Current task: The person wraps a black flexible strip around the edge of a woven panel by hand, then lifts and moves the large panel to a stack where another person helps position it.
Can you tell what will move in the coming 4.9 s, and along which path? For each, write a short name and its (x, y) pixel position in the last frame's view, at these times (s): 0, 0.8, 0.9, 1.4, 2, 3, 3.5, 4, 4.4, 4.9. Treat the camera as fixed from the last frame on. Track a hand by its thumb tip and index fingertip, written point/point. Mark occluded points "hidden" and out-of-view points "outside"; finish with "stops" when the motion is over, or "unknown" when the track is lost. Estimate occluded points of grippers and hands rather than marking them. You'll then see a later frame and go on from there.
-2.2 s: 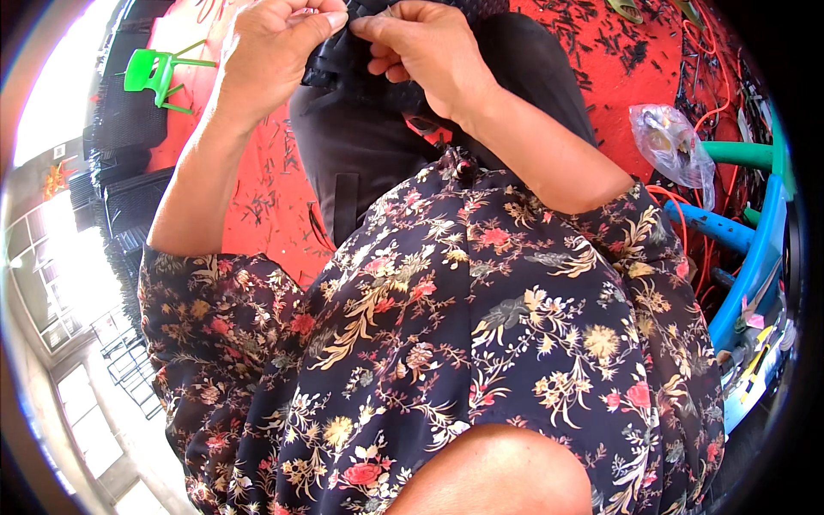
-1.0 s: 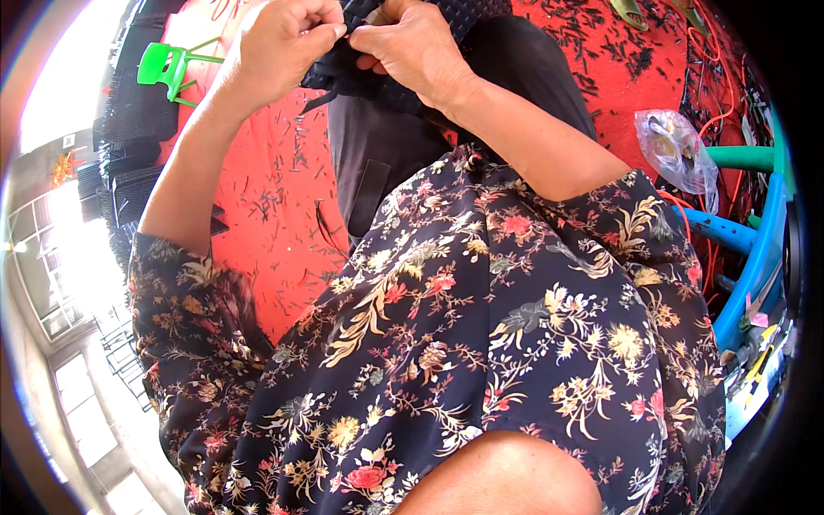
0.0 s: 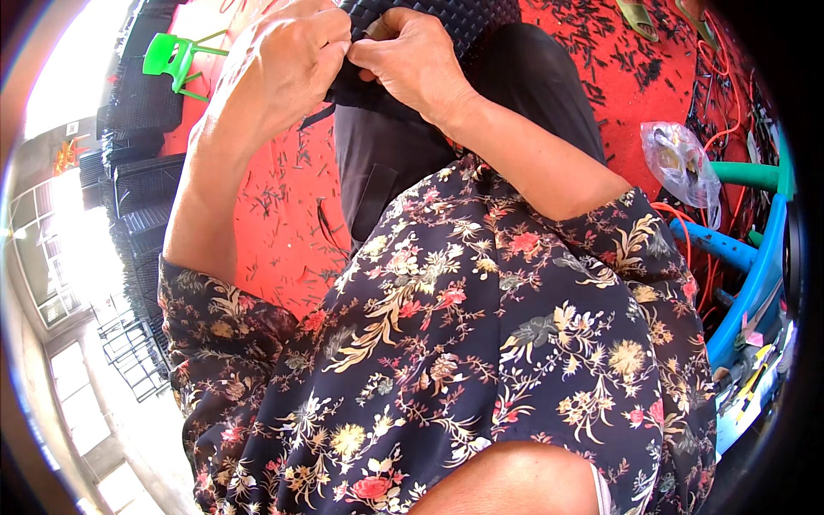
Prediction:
black woven rattan panel: (418, 8) (394, 10) (365, 21) (360, 80) (366, 82) (371, 86) (360, 79) (362, 75) (445, 35) (375, 81)
black flexible strip: (317, 117) hidden hidden hidden (327, 117) hidden hidden (335, 105) (332, 114) (323, 117)
left hand: (339, 45)/(331, 43) (334, 51)/(343, 37) (332, 49)/(335, 44) (326, 54)/(338, 47) (339, 48)/(344, 43) (345, 46)/(347, 41) (333, 56)/(350, 31) (347, 27)/(346, 19) (342, 28)/(340, 14) (341, 34)/(337, 2)
right hand: (351, 47)/(374, 49) (358, 47)/(373, 52) (356, 44)/(373, 48) (355, 42)/(377, 46) (356, 45)/(378, 50) (363, 39)/(373, 41) (361, 32)/(367, 32) (378, 36)/(373, 24) (365, 61)/(360, 54) (391, 39)/(389, 37)

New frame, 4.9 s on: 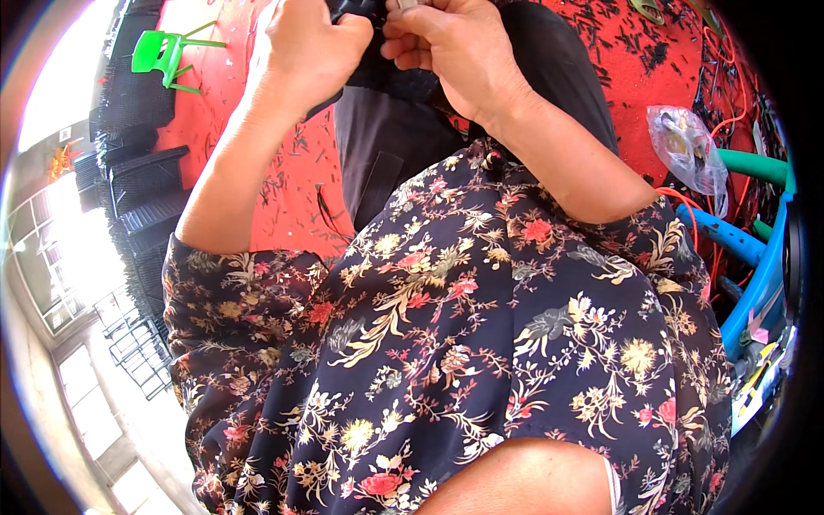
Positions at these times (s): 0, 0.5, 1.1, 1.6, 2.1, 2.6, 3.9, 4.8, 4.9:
black woven rattan panel: (380, 64) (376, 34) (377, 15) (438, 27) (437, 37) (439, 26) (412, 16) (433, 51) (442, 51)
black flexible strip: (323, 104) (350, 88) (388, 98) (426, 110) (428, 120) (399, 99) (424, 109) (456, 134) (462, 135)
left hand: (341, 14)/outside (352, 3)/outside outside outside outside outside/(414, 9) outside outside outside
right hand: (396, 19)/(395, 16) (404, 16)/(407, 21) (403, 1)/outside outside (416, 5)/outside outside (409, 12)/outside (443, 27)/outside (453, 12)/outside

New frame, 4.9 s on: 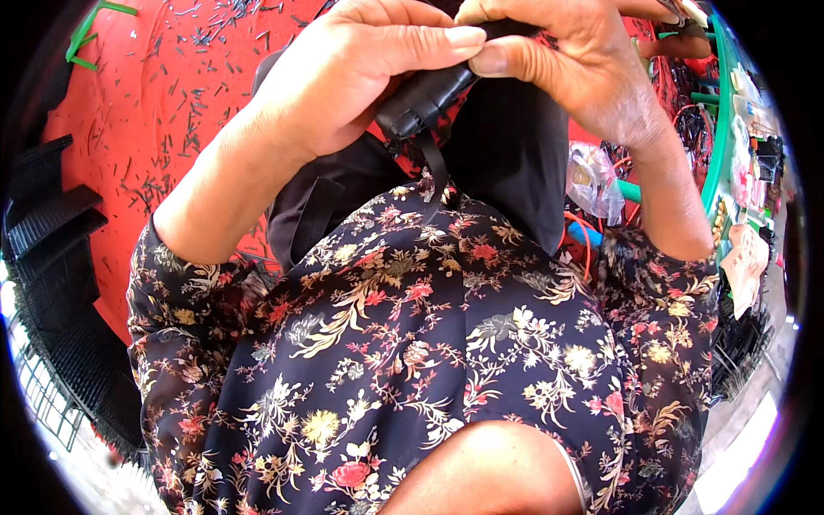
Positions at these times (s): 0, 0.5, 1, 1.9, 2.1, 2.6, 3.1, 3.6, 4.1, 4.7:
black woven rattan panel: (435, 93) (471, 95) (442, 86) (404, 63) (404, 63) (389, 73) (399, 74) (412, 41) (421, 32) (422, 27)
black flexible strip: (435, 165) (442, 162) (381, 119) hidden hidden hidden hidden hidden (330, 113) (324, 110)
left hand: (441, 23)/(462, 39) (499, 53)/(498, 37) (464, 22)/(463, 21) outside outside (355, 0)/(375, 3) (351, 11)/(369, 12) (358, 3)/outside outside outside
right hand: (468, 69)/(479, 27) (498, 43)/(516, 42) outside outside outside outside (462, 9)/outside (406, 97)/(388, 72) (397, 96)/(388, 56) (394, 97)/(389, 51)

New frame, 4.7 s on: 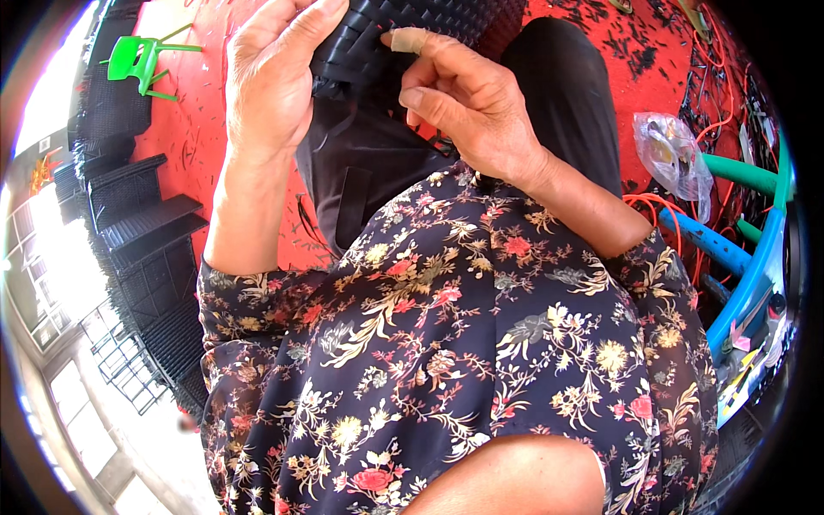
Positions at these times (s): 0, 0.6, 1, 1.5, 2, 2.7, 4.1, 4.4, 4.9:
black woven rattan panel: (412, 15) (416, 26) (415, 29) (415, 17) (417, 13) outside outside outside outside
black flexible strip: (337, 126) (340, 126) (345, 124) (345, 120) (356, 119) (406, 121) hidden (452, 140) (486, 107)
left hand: (325, 2)/outside (327, 2)/outside outside outside (330, 0)/outside (359, 34)/(391, 14) (446, 44)/(462, 36) (390, 52)/(428, 53) (481, 43)/(490, 49)
right hand: (406, 95)/(387, 49) (398, 125)/(379, 46) (406, 128)/(378, 45) (394, 135)/(379, 38) (402, 121)/(384, 40) (438, 121)/(423, 51) (452, 27)/(435, 16) (431, 30)/(427, 25) (437, 27)/(494, 12)

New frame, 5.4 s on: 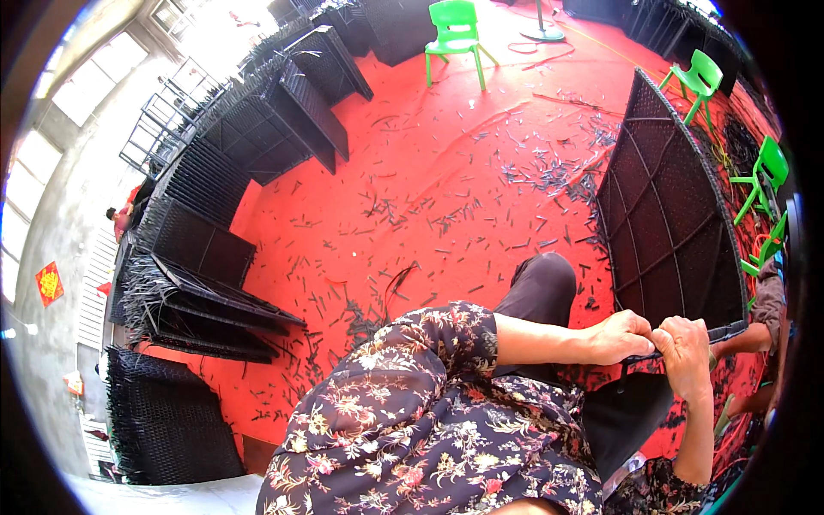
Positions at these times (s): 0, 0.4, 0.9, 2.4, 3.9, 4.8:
black woven rattan panel: (669, 219) (672, 219) (676, 220) (689, 258) (655, 341) (653, 331)
black flexible strip: (623, 373) hidden hidden hidden (593, 345) (590, 339)
left hand: (650, 352)/(644, 353) (660, 348)/(652, 342) (656, 352)/(641, 348) (645, 328)/(639, 332) (649, 314)/(645, 313) (640, 311)/(639, 295)
right hand: (656, 331)/(664, 344) (677, 320)/(677, 314) (692, 316)/(689, 314) (676, 305)/(677, 304) (594, 360)/(627, 339) (625, 331)/(622, 333)

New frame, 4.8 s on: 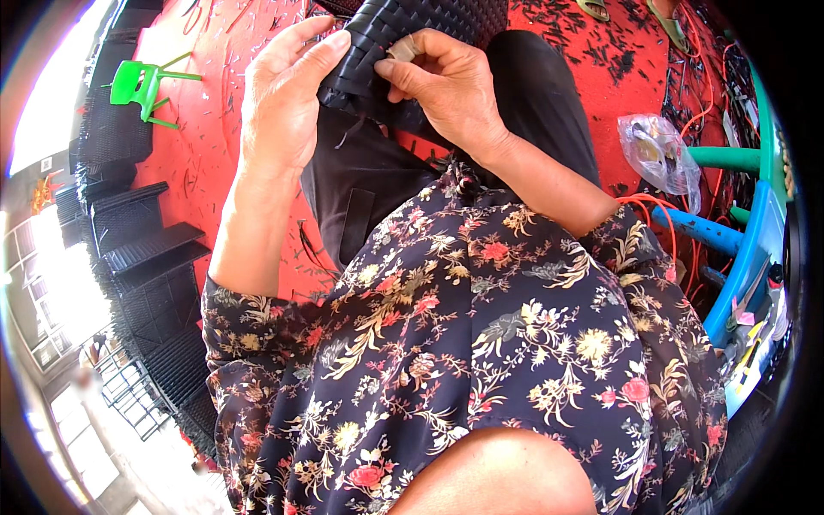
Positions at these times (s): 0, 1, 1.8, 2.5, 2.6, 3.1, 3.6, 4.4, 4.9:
black woven rattan panel: (412, 19) (396, 26) (391, 29) (370, 43) (371, 43) (363, 49) (359, 54) stops
black flexible strip: (352, 129) (346, 129) (343, 132) (348, 129) (348, 129) (352, 128) (352, 125) (328, 93) (319, 98)
left hand: (334, 39)/(339, 25) (320, 37)/(335, 24) (320, 37)/(337, 20) (329, 32)/(346, 22) (330, 31)/(348, 21) (330, 31)/(352, 23) (328, 31)/(350, 23) (311, 27)/(346, 12) (309, 101)/(295, 59)
right hand: (378, 67)/(386, 70) (371, 63)/(388, 69) (371, 67)/(387, 68) (367, 70)/(393, 70) (364, 71)/(391, 69) (362, 71)/(394, 70) (356, 84)/(393, 68) stops

